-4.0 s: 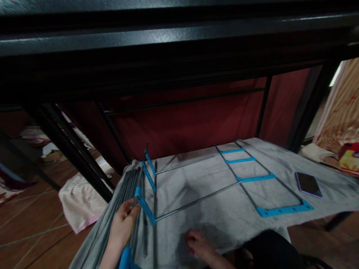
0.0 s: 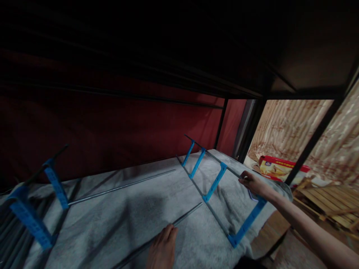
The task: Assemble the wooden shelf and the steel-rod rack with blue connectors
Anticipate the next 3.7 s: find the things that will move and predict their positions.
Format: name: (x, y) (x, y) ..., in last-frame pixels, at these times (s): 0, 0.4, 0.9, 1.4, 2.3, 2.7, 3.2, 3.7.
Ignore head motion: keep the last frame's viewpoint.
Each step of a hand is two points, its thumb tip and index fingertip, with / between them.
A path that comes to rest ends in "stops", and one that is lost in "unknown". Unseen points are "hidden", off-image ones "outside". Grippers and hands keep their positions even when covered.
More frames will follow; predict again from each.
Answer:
blue-connector rack frame with two long rods attached: (33, 221) (33, 221) (58, 233) (58, 233) (58, 233) (58, 233) (67, 233) (66, 233)
ladder-like rack side frame with blue connectors: (215, 183) (212, 183) (214, 182) (214, 182) (210, 183) (212, 181) (209, 179) (214, 178)
left hand: (165, 242)/(178, 230) (166, 243)/(178, 231) (169, 242)/(177, 234) (213, 267)/(216, 237) (234, 262)/(229, 236) (233, 262)/(232, 237) (177, 224)/(180, 220) (176, 222)/(180, 218)
right hand: (238, 180)/(241, 181) (232, 180)/(237, 180) (248, 191)/(246, 184) (253, 200)/(241, 195) (234, 199)/(227, 198) (205, 187)/(205, 189) (203, 187)/(202, 185) (208, 187)/(207, 185)

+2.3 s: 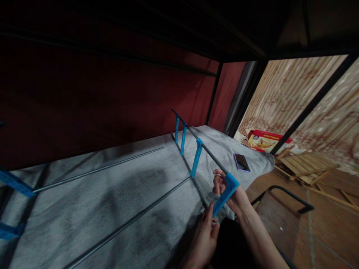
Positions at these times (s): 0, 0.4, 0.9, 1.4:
blue-connector rack frame with two long rods attached: (9, 231) (9, 231) (20, 227) (16, 228)
left hand: (217, 226)/(214, 205) (216, 226)/(216, 205) (163, 199)/(166, 195) (161, 198)/(167, 193)
right hand: (221, 174)/(214, 173) (192, 163)/(192, 164) (190, 163)/(189, 161) (194, 162)/(195, 161)

